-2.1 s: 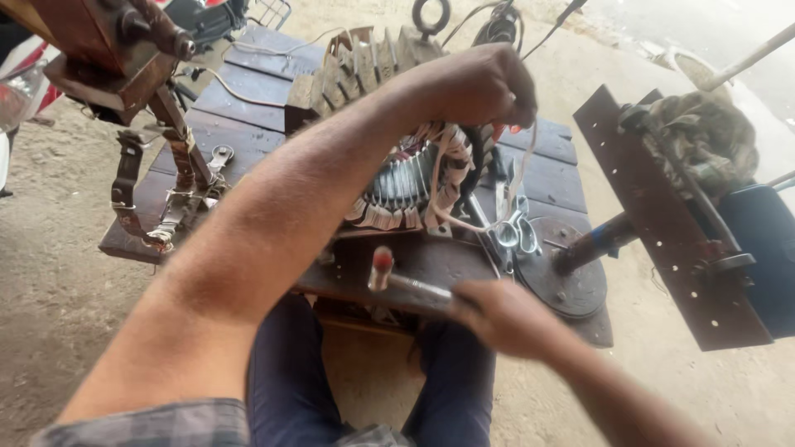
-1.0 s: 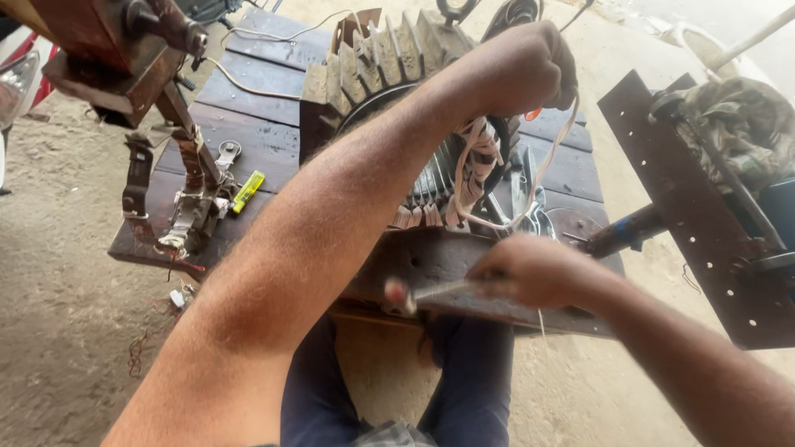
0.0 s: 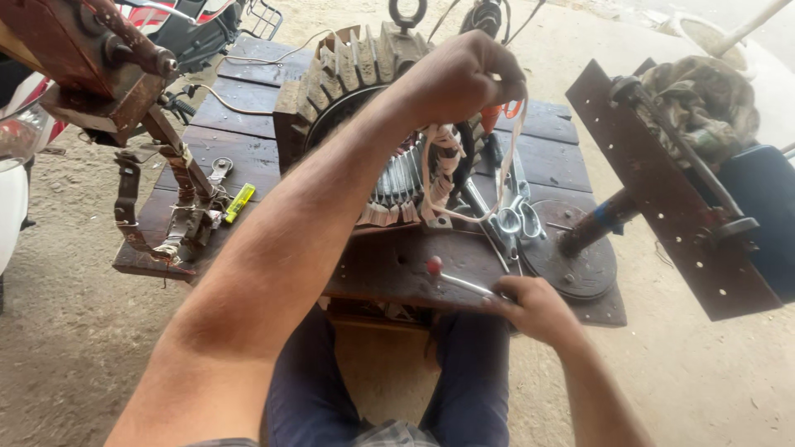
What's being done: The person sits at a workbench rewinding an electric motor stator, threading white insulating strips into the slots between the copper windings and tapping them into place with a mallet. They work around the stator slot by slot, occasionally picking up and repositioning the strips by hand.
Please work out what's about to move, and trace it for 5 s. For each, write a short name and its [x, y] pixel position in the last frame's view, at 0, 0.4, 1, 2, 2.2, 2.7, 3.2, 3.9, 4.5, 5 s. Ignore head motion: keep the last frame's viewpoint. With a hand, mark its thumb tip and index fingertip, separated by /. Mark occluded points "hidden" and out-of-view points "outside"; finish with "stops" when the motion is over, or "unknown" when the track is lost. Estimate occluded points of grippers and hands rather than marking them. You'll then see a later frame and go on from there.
small metal mallet with red tip: [472, 286] [502, 243] hidden [521, 259] stops
long white insulating strip: [504, 180] [405, 253] [388, 200] [462, 240] [437, 245] [478, 150] [469, 198] [447, 193] [445, 215] [422, 214]
left hand: [507, 92]/[521, 97] [399, 186]/[415, 182] [370, 167]/[384, 159] [368, 170]/[383, 163] [349, 173]/[368, 158] [355, 168]/[368, 165] [374, 162]/[389, 152] [352, 163]/[365, 162] [351, 168]/[366, 166] [371, 160]/[384, 159]
right hand: [485, 301]/[493, 295] [500, 235]/[507, 232] [414, 151]/[406, 135] [424, 117]/[432, 115] [402, 131]/[422, 137] [466, 64]/[483, 40] [428, 101]/[435, 103] [433, 101]/[438, 89] [412, 182]/[434, 162] [398, 293]/[430, 286]

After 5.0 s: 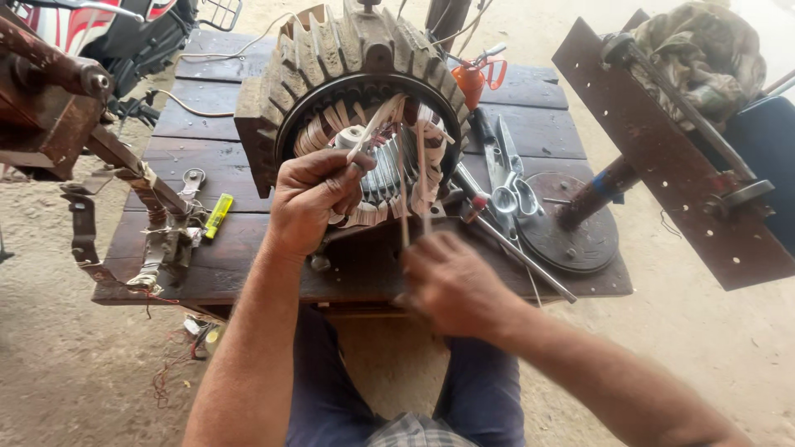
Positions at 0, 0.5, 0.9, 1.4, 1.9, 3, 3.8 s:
small metal mallet with red tip: [512, 248] [512, 248] [512, 248] [512, 248] [512, 248] [512, 248] [526, 189]
long white insulating strip: [416, 217] [492, 157] [490, 206] [388, 168] [413, 158] [507, 250] [445, 205]
left hand: [354, 169]/[368, 165] [377, 174]/[387, 163] [407, 205]/[401, 170] [368, 220]/[366, 184] [412, 236]/[428, 184] [408, 229]/[421, 218] [436, 217]/[428, 221]
right hand: [401, 301]/[433, 289] [554, 242]/[530, 197] [499, 261]/[531, 271] [399, 231]/[409, 199] [395, 181]/[392, 152] [531, 338]/[525, 324] [534, 206]/[530, 194]

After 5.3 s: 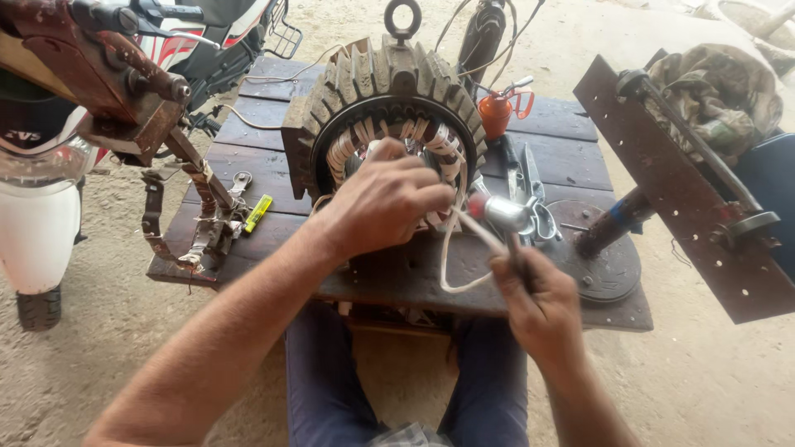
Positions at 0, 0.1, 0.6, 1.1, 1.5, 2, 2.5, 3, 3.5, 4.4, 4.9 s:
small metal mallet with red tip: [514, 248] [530, 226] [437, 179] [424, 228] [436, 172] [493, 276] [514, 277] stops
long white insulating strip: [447, 267] [466, 274] [476, 149] [477, 159] [480, 150] [474, 197] [401, 266] [400, 281] [401, 294] [395, 283] [389, 287]
left hand: [439, 192]/[441, 206] [470, 149]/[460, 169] [515, 77]/[510, 85] [516, 74]/[511, 80] [511, 73]/[508, 80] [501, 131]/[508, 141] [415, 350]/[417, 334] [373, 306]/[382, 286] [430, 218]/[405, 195] [396, 226]/[396, 218] [414, 203]/[400, 175]
right hand: [506, 268]/[498, 266] [533, 267]/[528, 254] [455, 201]/[455, 193] [446, 236]/[452, 237] [454, 197]/[454, 199] [499, 283]/[507, 282] [434, 248]/[407, 252] [395, 255]/[393, 256] [394, 260]/[411, 256] [406, 214]/[400, 216] [400, 231]/[411, 228]

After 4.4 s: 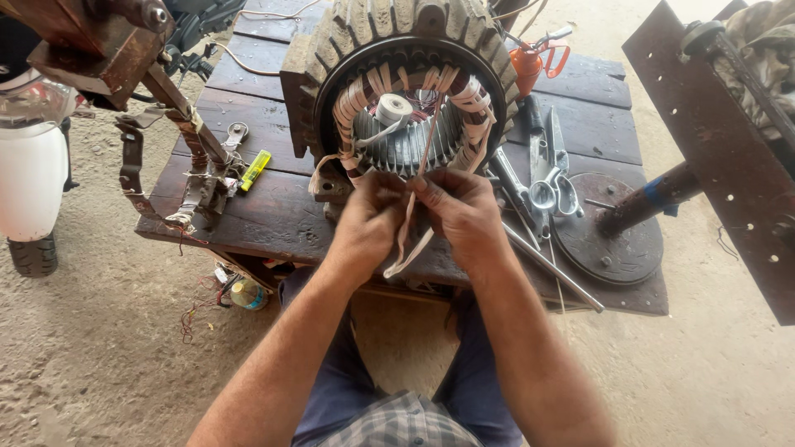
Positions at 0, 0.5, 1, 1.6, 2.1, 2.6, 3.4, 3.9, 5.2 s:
long white insulating strip: [404, 255] [398, 259] [397, 264] [398, 266] [401, 248] [396, 239] [392, 240] [396, 244] [485, 212]
left hand: [408, 192]/[409, 183] [431, 168]/[417, 134] [428, 176]/[401, 135] [426, 176]/[404, 130] [394, 156]/[404, 136] [423, 145]/[430, 148] [418, 150]/[427, 150] [395, 148]/[404, 152] [421, 149]/[426, 140]
right hand: [421, 180]/[414, 181] [414, 198]/[425, 196] [445, 180]/[429, 176] [438, 161]/[428, 160] [436, 163]/[427, 161] [440, 165]/[426, 161] [445, 162]/[431, 157] [435, 139]/[425, 138] [556, 97]/[546, 114]

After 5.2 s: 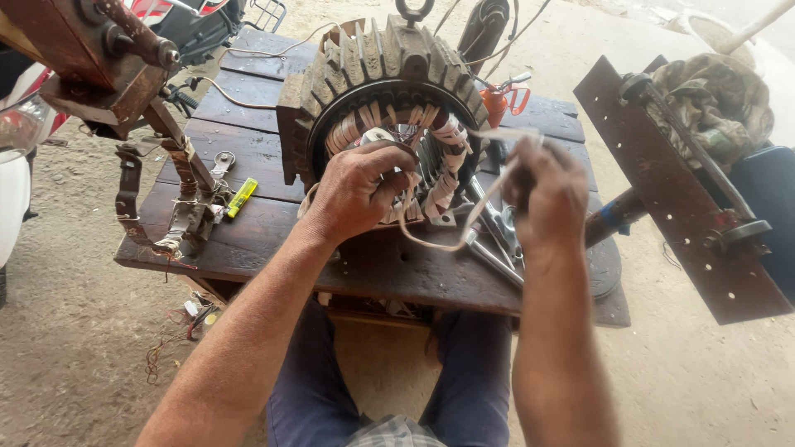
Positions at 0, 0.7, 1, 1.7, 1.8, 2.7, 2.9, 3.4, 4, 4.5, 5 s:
small metal mallet with red tip: [503, 271] [503, 271] [503, 271] [503, 271] [503, 271] [503, 271] [503, 271] [503, 271] [503, 271] [520, 283] [536, 251]
long white insulating strip: [466, 233] [286, 161] [282, 157] [294, 153] [296, 164] [438, 151] [437, 151] [453, 208] [441, 239] [477, 236] [431, 247]
left hand: [407, 177]/[411, 169] [399, 176]/[407, 162] [399, 176]/[406, 162] [401, 174]/[407, 164] [402, 174]/[407, 164] [411, 171]/[412, 159] [410, 169]/[411, 158] [424, 140]/[451, 62] [460, 125]/[467, 110] [447, 218]/[439, 217] [406, 224]/[394, 220]
right hand: [523, 134]/[515, 148] [444, 141]/[441, 126] [448, 123]/[457, 133] [436, 143]/[456, 155] [425, 203]/[461, 199] [406, 186]/[413, 160] [401, 178]/[391, 175] [397, 242]/[396, 235] [424, 290]/[416, 282] [519, 275]/[538, 251] [550, 275]/[547, 280]

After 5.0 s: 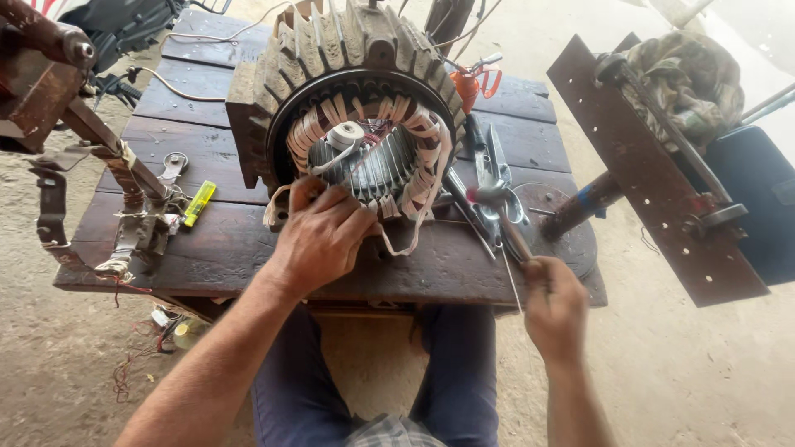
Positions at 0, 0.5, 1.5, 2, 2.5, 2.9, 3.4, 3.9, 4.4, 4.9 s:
small metal mallet with red tip: [514, 238] [537, 192] [530, 125] [446, 189] [450, 183] [439, 160] [429, 218] [467, 140] [477, 195] [487, 239]
long white insulating strip: [410, 246] [417, 222] [420, 218] [418, 222] [421, 205] [417, 207] [424, 180] [416, 194] [399, 206] [408, 245]
left hand: [381, 224]/[368, 220] [410, 238]/[405, 243] [411, 238]/[404, 243] [418, 241]/[411, 245] [416, 243]/[411, 249] [424, 240]/[417, 244] [425, 237]/[415, 240] [428, 238]/[419, 238] [418, 237]/[405, 239] [396, 236]/[395, 239]
right hand: [531, 264]/[527, 268] [525, 204]/[521, 192] [518, 169]/[515, 169] [477, 204]/[489, 183] [479, 196]/[488, 178] [462, 172]/[472, 156] [460, 213]/[457, 185] [478, 217]/[500, 119] [500, 216]/[516, 193] [504, 254]/[516, 244]

